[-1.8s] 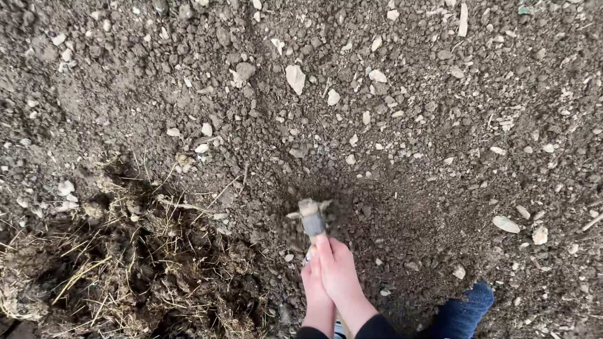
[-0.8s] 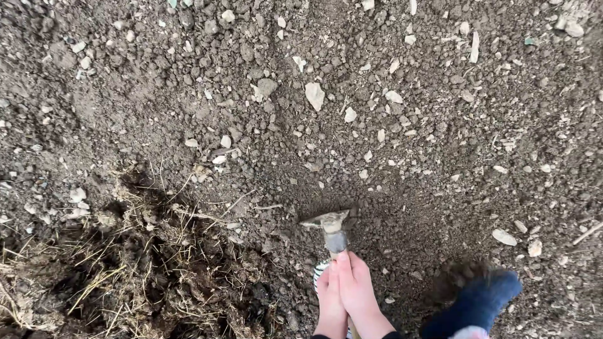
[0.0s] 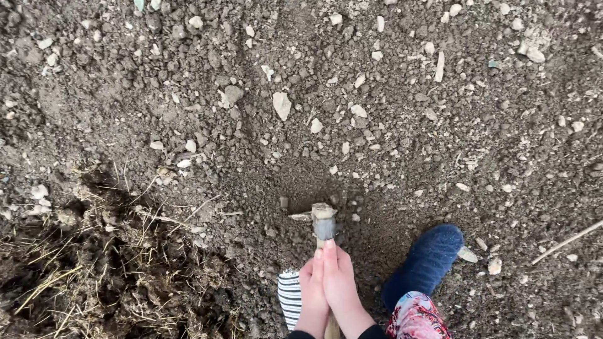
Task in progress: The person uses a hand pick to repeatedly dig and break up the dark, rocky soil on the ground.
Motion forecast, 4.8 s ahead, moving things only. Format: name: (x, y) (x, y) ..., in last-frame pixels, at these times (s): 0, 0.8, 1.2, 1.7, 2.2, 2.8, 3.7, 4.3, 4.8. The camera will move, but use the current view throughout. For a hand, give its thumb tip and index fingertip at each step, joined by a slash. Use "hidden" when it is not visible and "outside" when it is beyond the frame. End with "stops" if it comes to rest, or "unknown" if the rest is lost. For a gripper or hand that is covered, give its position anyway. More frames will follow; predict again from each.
wooden-handled hand pick: (324, 232) (355, 228) (412, 144) (388, 232) (451, 175) (505, 155) (542, 118) (427, 160) (375, 167)
left hand: (319, 253)/(330, 271) (343, 249)/(348, 269) (399, 165)/(400, 191) (377, 254)/(380, 278) (449, 192)/(441, 211) (495, 170)/(478, 180) (528, 152)/(506, 169) (411, 197)/(405, 219) (367, 199)/(373, 225)
right hand: (326, 229)/(311, 244) (368, 221)/(347, 236) (423, 151)/(394, 175) (395, 244)/(372, 254) (456, 183)/(422, 202) (524, 159)/(486, 163) (562, 118)/(507, 130) (450, 163)/(406, 177) (386, 169)/(353, 193)

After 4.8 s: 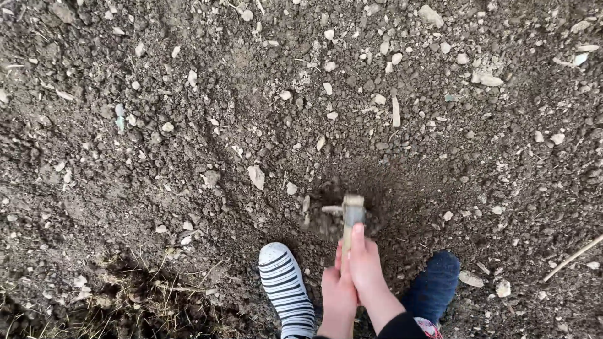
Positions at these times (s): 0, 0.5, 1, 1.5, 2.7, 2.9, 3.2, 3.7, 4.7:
wooden-handled hand pick: (352, 219) (324, 155) (318, 224) (257, 162) (266, 223) (237, 167) (296, 166) (327, 110) (429, 75)
left hand: (349, 252)/(361, 273) (323, 193)/(336, 208) (319, 259)/(328, 277) (276, 204)/(293, 215) (279, 244)/(289, 235) (269, 202)/(274, 207) (293, 189)/(313, 204) (326, 148)/(338, 177) (412, 124)/(415, 153)
right hand: (360, 223)/(336, 247) (331, 159)/(309, 183) (323, 228)/(305, 253) (250, 160)/(247, 194) (257, 232)/(263, 246) (222, 169)/(223, 195) (294, 167)/(290, 194) (330, 106)/(310, 146) (441, 72)/(401, 101)

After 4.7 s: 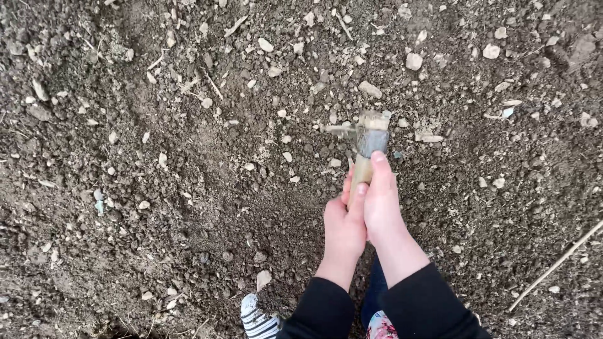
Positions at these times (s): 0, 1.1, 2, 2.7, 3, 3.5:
wooden-handled hand pick: (368, 149) (380, 228) (371, 192) (350, 134) (317, 225) (286, 117)
left hand: (360, 191)/(368, 213) (372, 259)/(371, 278) (362, 223)/(359, 242) (342, 166)/(340, 189) (316, 258)/(319, 277) (283, 183)/(293, 205)
right hand: (374, 152)/(347, 173) (388, 235)/(364, 248) (384, 196)/(352, 212) (366, 130)/(330, 155) (320, 226)/(304, 249) (286, 115)/(269, 148)

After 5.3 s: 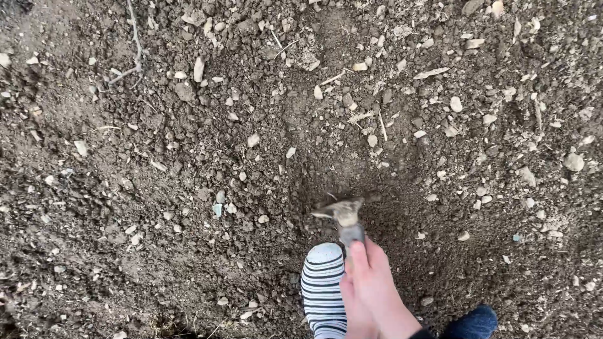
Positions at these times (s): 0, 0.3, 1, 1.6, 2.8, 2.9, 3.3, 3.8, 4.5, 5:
wooden-handled hand pick: (351, 232) (386, 248) (387, 231) (394, 210) (464, 184) (440, 218) (496, 199) (467, 224) (513, 185) (550, 190)
right hand: (353, 240)/(347, 257) (390, 252)/(379, 279) (401, 229)/(376, 257) (410, 215)/(384, 247) (490, 190)/(443, 214) (459, 219)/(428, 245) (517, 205)/(475, 225) (489, 229)/(460, 250) (554, 189)/(506, 204) (602, 198)/(550, 205)

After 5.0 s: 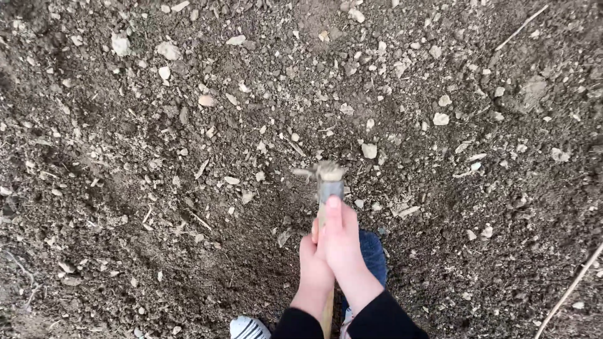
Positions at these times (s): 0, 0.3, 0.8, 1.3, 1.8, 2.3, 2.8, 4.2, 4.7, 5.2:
wooden-handled hand pick: (329, 195) (360, 180) (371, 203) (364, 229) (343, 175) (300, 229) (260, 162) (140, 184) (214, 223) (116, 186)
left hand: (327, 228)/(329, 244) (353, 214)/(351, 237) (362, 238)/(357, 259) (356, 262)/(354, 277) (331, 211)/(324, 232) (298, 260)/(297, 282) (262, 200)/(271, 222) (165, 214)/(187, 224) (229, 251)/(243, 267) (132, 213)/(157, 217)
right hand: (334, 199)/(317, 218) (370, 185)/(341, 210) (386, 209)/(354, 228) (379, 234)/(348, 250) (355, 182)/(320, 200) (305, 233)/(286, 256) (259, 170)/(245, 197) (108, 191)/(138, 222) (198, 224)/(207, 255) (96, 187)/(120, 214)

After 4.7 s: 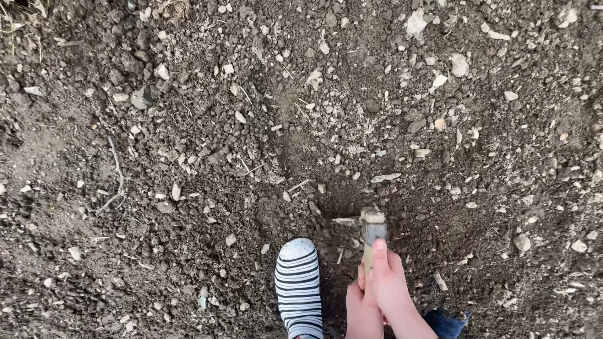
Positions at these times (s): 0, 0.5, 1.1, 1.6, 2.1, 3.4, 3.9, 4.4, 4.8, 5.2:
wooden-handled hand pick: (372, 235) (339, 163) (365, 177) (374, 200) (427, 125) (434, 194) (482, 149) (500, 145) (483, 187) (529, 165)
left hand: (372, 268)/(376, 288) (343, 200)/(357, 213) (367, 209)/(379, 220) (375, 230)/(385, 253) (414, 172)/(414, 195) (426, 217)/(422, 241) (467, 177)/(456, 206) (498, 175)/(488, 197) (473, 212)/(460, 231) (505, 194)/(491, 210)
right hand: (383, 238)/(362, 266) (354, 166)/(324, 192) (380, 175)/(349, 206) (390, 195)/(359, 224) (453, 134)/(404, 160) (455, 197)/(419, 212) (515, 150)/(465, 161) (511, 161)/(465, 172) (498, 197)/(455, 203) (567, 175)/(510, 181)

